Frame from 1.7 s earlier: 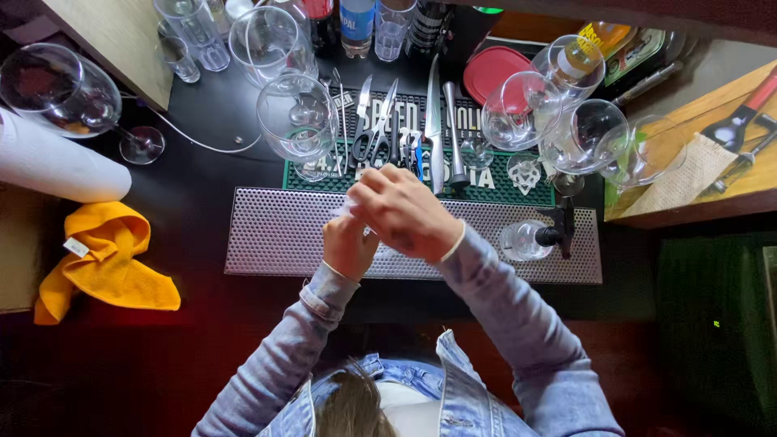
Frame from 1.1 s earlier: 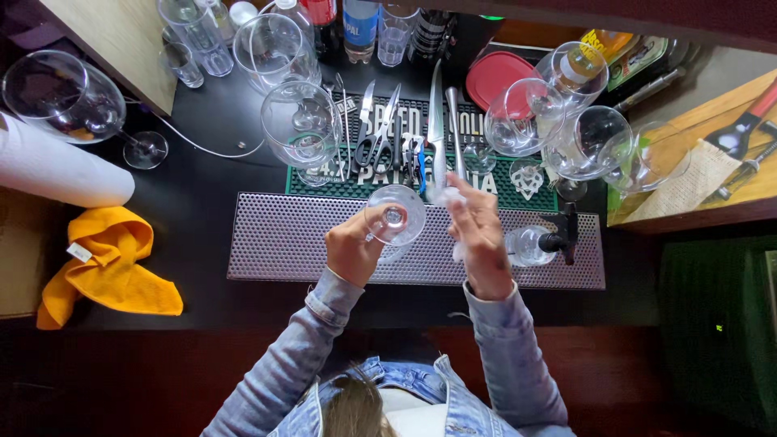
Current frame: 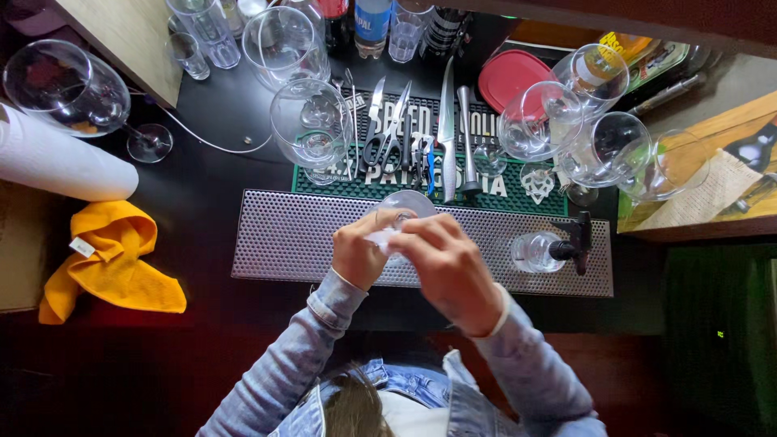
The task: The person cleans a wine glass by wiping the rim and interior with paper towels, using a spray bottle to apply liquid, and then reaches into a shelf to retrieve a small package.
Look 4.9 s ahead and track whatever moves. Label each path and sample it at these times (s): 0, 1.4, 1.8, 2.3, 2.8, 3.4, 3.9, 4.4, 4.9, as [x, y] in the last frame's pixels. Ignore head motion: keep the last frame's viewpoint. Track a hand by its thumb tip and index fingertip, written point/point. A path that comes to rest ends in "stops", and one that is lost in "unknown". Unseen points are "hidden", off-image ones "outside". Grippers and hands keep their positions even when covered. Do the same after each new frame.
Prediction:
crumpled white paper towel: [382, 238] [384, 180] [408, 197] [459, 241] [376, 227] [377, 241] [426, 191] [452, 258] [442, 266]
left hand: [398, 230]/[397, 230] [400, 228]/[401, 222] [395, 227]/[397, 216] [403, 226]/[403, 216] [391, 224]/[386, 225] [385, 226]/[382, 226] [406, 227]/[399, 225] [436, 235]/[428, 204] [435, 282]/[431, 270]
right hand: [399, 242]/[387, 239] [407, 179]/[397, 163] [420, 202]/[406, 187] [471, 245]/[473, 221] [392, 250]/[381, 240] [392, 249]/[380, 254] [432, 214]/[416, 211] [474, 260]/[462, 241] [448, 271]/[456, 254]

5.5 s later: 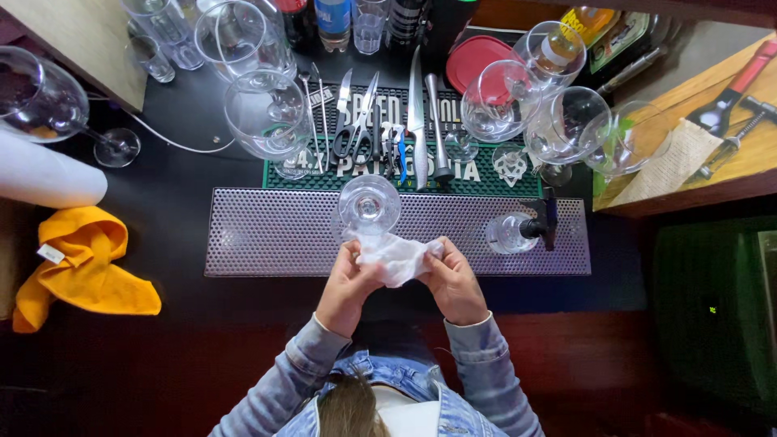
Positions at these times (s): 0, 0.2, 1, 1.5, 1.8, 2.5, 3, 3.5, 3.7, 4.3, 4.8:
clear wine glass: [368, 211] [368, 211] [368, 211] [368, 211] [368, 211] [320, 231] [291, 266] [279, 273] [272, 276] [206, 241] [152, 240]
crumpled white paper towel: [396, 259] [401, 260] [427, 276] [422, 287] [440, 253] [375, 210] [322, 231] [308, 224] [308, 224] [287, 258] [188, 278]
left hand: [368, 256]/[366, 250] [386, 269]/[354, 252] [387, 255]/[388, 255] [418, 288]/[410, 246] [394, 241]/[361, 222] [301, 218]/[312, 190] [280, 251]/[303, 249] [280, 274]/[304, 280] [241, 258]/[273, 285] [128, 204]/[153, 244] [83, 171]/[102, 223]
right hand: [425, 252]/[433, 254] [438, 252]/[443, 248] [449, 263]/[449, 281] [432, 260]/[429, 259] [442, 241]/[437, 233] [377, 242]/[377, 218] [327, 225]/[309, 213] [322, 253]/[311, 219] [336, 230]/[318, 219] [336, 231]/[291, 239] [209, 312]/[172, 286]

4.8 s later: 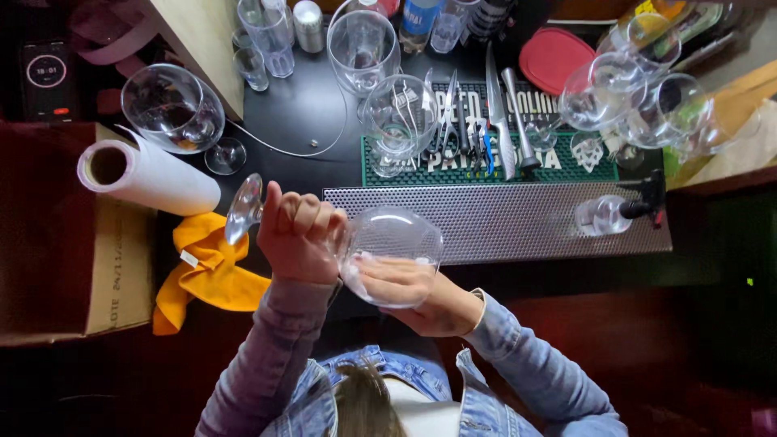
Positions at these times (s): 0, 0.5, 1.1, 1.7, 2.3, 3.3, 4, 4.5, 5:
clear wine glass: [348, 243] [336, 255] [327, 250] [316, 241] [306, 262] [335, 242] [370, 253] [365, 252] [350, 253]
crumpled white paper towel: [361, 276] [377, 301] [356, 272] [438, 281] [371, 222] [440, 253] [382, 256] [379, 258] [388, 274]
left hand: [268, 184]/[284, 230] [270, 190]/[275, 238] [255, 179]/[261, 231] [233, 189]/[249, 241] [300, 276]/[290, 249] [262, 194]/[270, 239] [314, 186]/[313, 228] [315, 191]/[311, 235] [301, 194]/[296, 235]
right hand: [381, 306]/[352, 284] [418, 371]/[405, 290] [344, 330]/[331, 283] [434, 288]/[433, 267] [381, 236]/[372, 208] [466, 231]/[458, 219] [377, 276]/[376, 268] [376, 278]/[381, 258] [395, 269]/[391, 255]

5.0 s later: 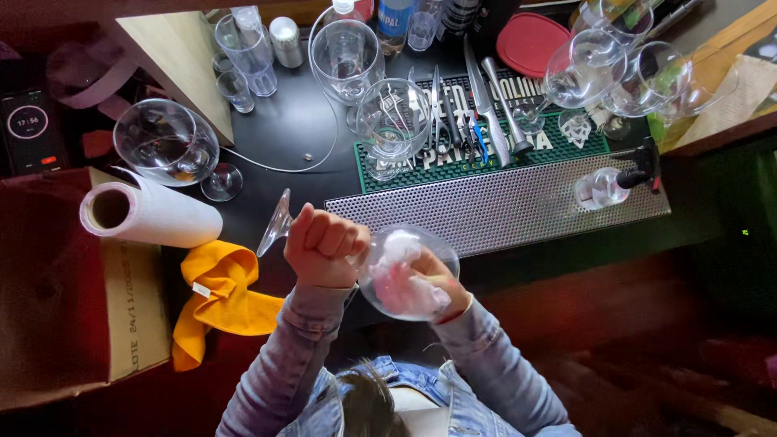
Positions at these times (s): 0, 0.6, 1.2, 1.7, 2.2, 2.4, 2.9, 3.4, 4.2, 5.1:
clear wine glass: [367, 257] [356, 258] [324, 250] [339, 251] [345, 251] [365, 252] [391, 222] [411, 217] [366, 234] [323, 231]
crumpled white paper towel: [403, 274] [371, 276] [440, 273] [411, 278] [443, 250] [433, 222] [477, 259] [468, 208] [458, 191] [373, 226]
left hand: [308, 206]/[308, 248] [296, 202]/[295, 245] [243, 198]/[254, 243] [259, 208]/[271, 250] [269, 217]/[282, 255] [313, 224]/[319, 264] [341, 197]/[357, 230] [426, 187]/[426, 220] [358, 246]/[357, 242] [314, 211]/[323, 245]
right hand: [410, 268]/[403, 254] [381, 294]/[375, 281] [445, 284]/[432, 285] [429, 275]/[408, 251] [447, 240]/[440, 224] [444, 250]/[470, 222] [488, 256]/[470, 247] [485, 205]/[472, 205] [458, 206]/[453, 195] [381, 240]/[370, 232]

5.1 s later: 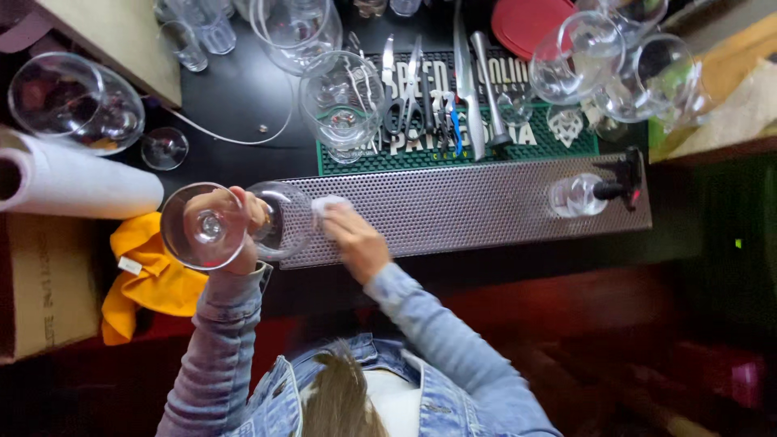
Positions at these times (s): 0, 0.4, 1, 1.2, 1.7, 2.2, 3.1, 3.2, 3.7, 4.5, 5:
clear wine glass: [245, 223] [259, 221] [260, 238] [270, 245] [219, 272] [235, 291] [249, 382] [230, 404] outside outside outside
crumpled white paper towel: [328, 211] [430, 228] [530, 165] [497, 175] [312, 218] [509, 163] [325, 321] [344, 342] [414, 293] [347, 275] [406, 283]
left hand: [231, 201]/[248, 238] [250, 193]/[261, 224] [254, 220]/[256, 234] [273, 221]/[252, 244] [215, 242]/[202, 260] [239, 287]/[230, 288] [226, 358]/[238, 384] [190, 393]/[219, 414] outside outside outside
right hand: [334, 228]/[324, 217] [434, 244]/[430, 232] [525, 184]/[525, 162] [495, 193]/[492, 172] [324, 242]/[306, 223] [510, 174]/[507, 165] [332, 324]/[325, 319] [351, 340]/[344, 329] [419, 306]/[411, 299] [360, 279]/[353, 276] [413, 296]/[396, 289]

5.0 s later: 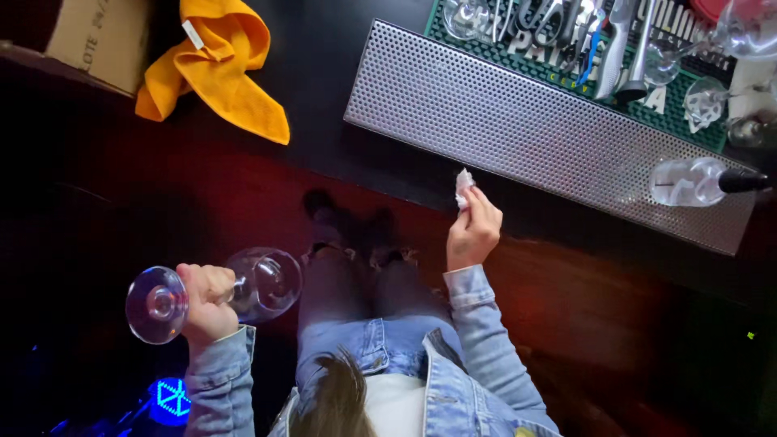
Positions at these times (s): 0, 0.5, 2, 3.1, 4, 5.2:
clear wine glass: [223, 290] [237, 286] [429, 14] stops
white paper towel roll: outside outside outside [279, 60] [278, 91] [246, 86]
left hand: [177, 268]/[203, 298] [191, 266]/[217, 295] [418, 60]/outside [254, 51]/[271, 45] [242, 78]/[271, 76] [248, 94]/[268, 71]
right hand: [463, 206]/[452, 189] [419, 222]/[412, 215] [352, 140]/[340, 143] [260, 39]/[291, 1] [357, 70]/[354, 52] [319, 21]/[308, 36]

